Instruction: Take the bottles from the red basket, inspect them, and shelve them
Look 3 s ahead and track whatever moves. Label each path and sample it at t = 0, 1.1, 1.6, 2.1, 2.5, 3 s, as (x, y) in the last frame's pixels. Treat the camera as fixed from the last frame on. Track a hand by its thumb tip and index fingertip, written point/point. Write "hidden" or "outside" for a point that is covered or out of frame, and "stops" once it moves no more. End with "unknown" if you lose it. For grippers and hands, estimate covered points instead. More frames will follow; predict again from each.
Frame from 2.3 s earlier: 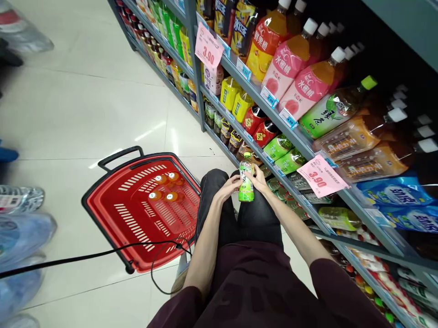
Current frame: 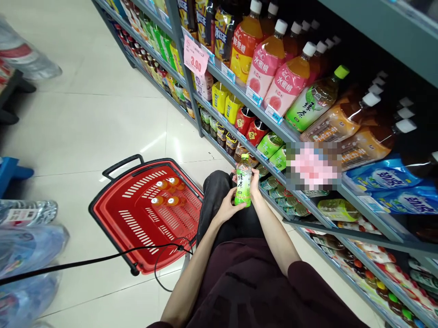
small green tea bottle: (243, 181) (236, 182) (235, 182) (238, 181) (235, 180) (234, 180)
left hand: (246, 204)/(241, 188) (224, 187)/(233, 190) (224, 187)/(233, 190) (241, 198)/(232, 185) (229, 195)/(229, 184) (233, 194)/(225, 183)

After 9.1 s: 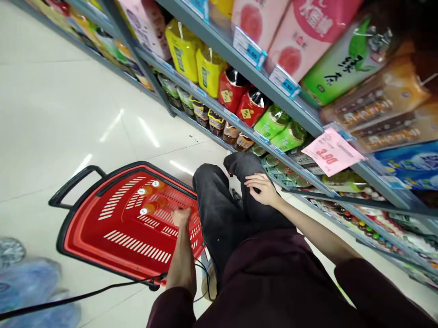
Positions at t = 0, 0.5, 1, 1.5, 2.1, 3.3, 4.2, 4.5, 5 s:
small orange juice bottle: (182, 217) (183, 218) (264, 216) (285, 195) (281, 189) stops
left hand: (189, 208)/(188, 212) (188, 211)/(182, 214) (284, 229)/(284, 230) (287, 205)/(280, 187) (284, 218)/(273, 183) (283, 215)/(275, 185) (279, 213)/(270, 183) (279, 212)/(273, 185) (280, 212)/(276, 186)
right hand: (251, 187)/(246, 189) (250, 191)/(246, 188) (249, 215)/(248, 196) (276, 207)/(275, 195) (287, 193)/(273, 188) (285, 192)/(275, 185) (289, 192)/(279, 185) (290, 190)/(280, 183) (288, 188)/(279, 185)

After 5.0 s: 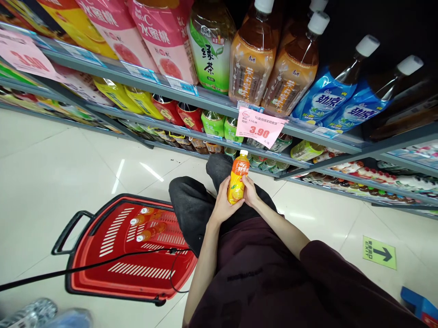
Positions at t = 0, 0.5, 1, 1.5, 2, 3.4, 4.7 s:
small orange juice bottle: (238, 179) (239, 179) (240, 179) (247, 182) (247, 181) (240, 186) (242, 186)
left hand: (243, 199)/(231, 177) (243, 199)/(232, 177) (243, 199)/(234, 178) (239, 196)/(234, 179) (235, 195)/(235, 183) (226, 201)/(243, 205) (228, 196)/(232, 201)
right hand: (241, 175)/(237, 175) (243, 174)/(239, 173) (246, 170)/(238, 172) (252, 170)/(234, 175) (251, 169)/(233, 172) (255, 166)/(242, 167) (253, 167)/(243, 168)

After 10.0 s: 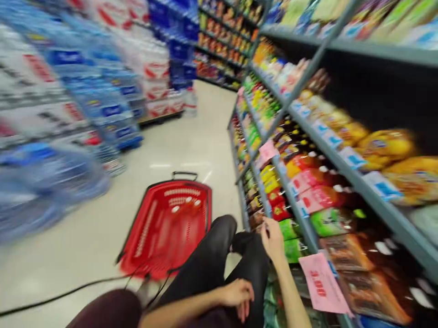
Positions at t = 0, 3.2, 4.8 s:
small orange juice bottle: (177, 212) (184, 232) (273, 259)
left hand: (251, 304)/(255, 304) (186, 231)/(185, 232) (257, 250)/(257, 246)
right hand: (263, 232)/(260, 223) (255, 247)/(251, 245) (253, 255)/(256, 250)

